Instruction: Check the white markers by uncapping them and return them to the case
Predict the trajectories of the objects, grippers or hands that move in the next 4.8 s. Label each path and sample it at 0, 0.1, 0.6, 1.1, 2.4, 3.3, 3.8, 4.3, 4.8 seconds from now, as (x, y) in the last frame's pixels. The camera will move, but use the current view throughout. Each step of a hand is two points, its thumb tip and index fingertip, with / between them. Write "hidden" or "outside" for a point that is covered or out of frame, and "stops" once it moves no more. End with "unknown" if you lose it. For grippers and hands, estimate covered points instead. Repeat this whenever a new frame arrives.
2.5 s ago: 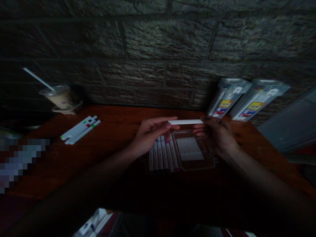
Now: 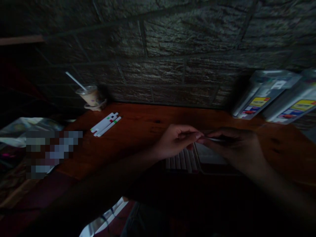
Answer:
white marker with green ends: (206, 138) (204, 136) (203, 134) (200, 127) (207, 121) (204, 126) (204, 132) (204, 134) (201, 127)
left hand: (202, 136)/(203, 140) (201, 135)/(204, 138) (201, 135)/(196, 133) (192, 123)/(190, 126) (190, 120)/(197, 117) (194, 124)/(195, 122) (200, 133)/(196, 132) (201, 135)/(200, 135) (195, 125)/(195, 129)
right hand: (201, 141)/(203, 139) (201, 139)/(203, 137) (203, 136)/(204, 133) (211, 129)/(209, 126) (222, 116)/(223, 122) (213, 124)/(212, 126) (204, 135)/(206, 135) (202, 135)/(205, 133) (210, 128)/(210, 127)

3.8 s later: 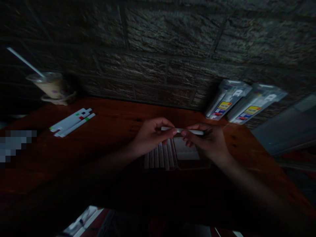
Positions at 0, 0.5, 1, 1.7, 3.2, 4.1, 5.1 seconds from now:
white marker with green ends: (182, 130) (182, 132) (180, 125) (181, 123) (185, 123) (182, 122) (181, 124)
left hand: (178, 131)/(175, 130) (179, 133)/(179, 133) (174, 123)/(174, 128) (168, 116)/(171, 122) (171, 121)/(175, 119) (173, 121)/(178, 118) (168, 122)/(171, 121)
right hand: (181, 133)/(184, 133) (180, 133)/(183, 131) (187, 126)/(187, 126) (197, 120)/(190, 121) (200, 119)/(196, 120) (195, 118)/(195, 124) (191, 124)/(189, 124)

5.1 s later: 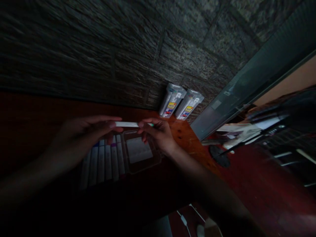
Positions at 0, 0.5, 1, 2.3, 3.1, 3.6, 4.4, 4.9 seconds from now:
white marker with green ends: (131, 124) (133, 123) (130, 127) (129, 132) (122, 121) (118, 120) (122, 121) (122, 121)
left hand: (115, 123)/(120, 121) (120, 126)/(125, 118) (122, 128)/(121, 126) (126, 132)/(123, 133) (112, 115)/(112, 120) (104, 108)/(109, 112) (110, 113)/(115, 114) (110, 114)/(114, 113)
right hand: (139, 124)/(139, 124) (142, 120)/(143, 122) (133, 132)/(135, 126) (130, 134)/(132, 132) (140, 123)/(135, 121) (138, 128)/(133, 121) (134, 133)/(134, 127) (134, 133)/(134, 127)

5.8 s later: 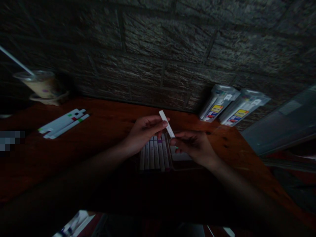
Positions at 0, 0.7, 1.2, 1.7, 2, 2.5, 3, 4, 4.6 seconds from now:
white marker with green ends: (169, 130) (168, 135) (173, 134) (178, 142) (178, 144) (175, 133) (179, 144) (174, 135) (170, 143)
left hand: (168, 123)/(171, 121) (170, 126)/(167, 131) (175, 135)/(177, 133) (177, 145)/(182, 138) (175, 145)/(183, 139) (176, 138)/(176, 123) (172, 128)/(175, 123) (172, 127)/(173, 129) (173, 131)/(174, 119)
right hand: (171, 142)/(170, 141) (170, 151)/(165, 145) (170, 144)/(167, 141) (175, 141)/(172, 136) (176, 140)/(173, 135) (173, 142)/(172, 136) (177, 143)/(171, 130) (191, 144)/(171, 128) (177, 137)/(174, 132)

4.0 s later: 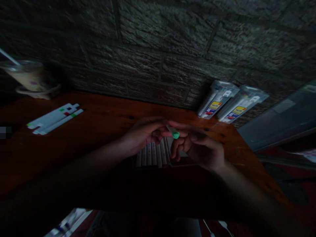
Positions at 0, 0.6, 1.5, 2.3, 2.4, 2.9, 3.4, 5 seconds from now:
white marker with green ends: (172, 131) (168, 139) (183, 162) (177, 134) (176, 134) (178, 136) (173, 141) (170, 146)
left hand: (170, 123)/(171, 125) (171, 127)/(172, 115) (167, 128)/(170, 128) (176, 136)/(170, 132) (176, 138)/(168, 132) (173, 142)/(170, 137) (177, 171)/(173, 169) (177, 166)/(173, 170)
right hand: (189, 140)/(169, 123) (175, 133)/(172, 128) (178, 147)/(165, 135) (184, 127)/(184, 112) (184, 127)/(183, 112) (183, 124)/(182, 114) (173, 132)/(170, 127) (170, 138)/(164, 134)

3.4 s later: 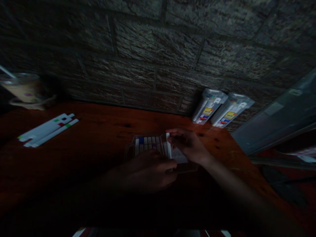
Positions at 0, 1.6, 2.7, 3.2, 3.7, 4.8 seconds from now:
white marker with green ends: (169, 149) (166, 154) stops
white marker with green band: (58, 133) (58, 133) (58, 133) (58, 133) hidden (165, 128)
left hand: (173, 179)/(169, 177) (173, 174)/(169, 178) (172, 99)/(177, 103) (127, 115)/(126, 115) unknown
right hand: (168, 140)/(165, 134) (166, 146)/(159, 141) (178, 132)/(172, 131) (180, 130)/(175, 129) (180, 129)/(176, 129) (172, 136)/(166, 129)

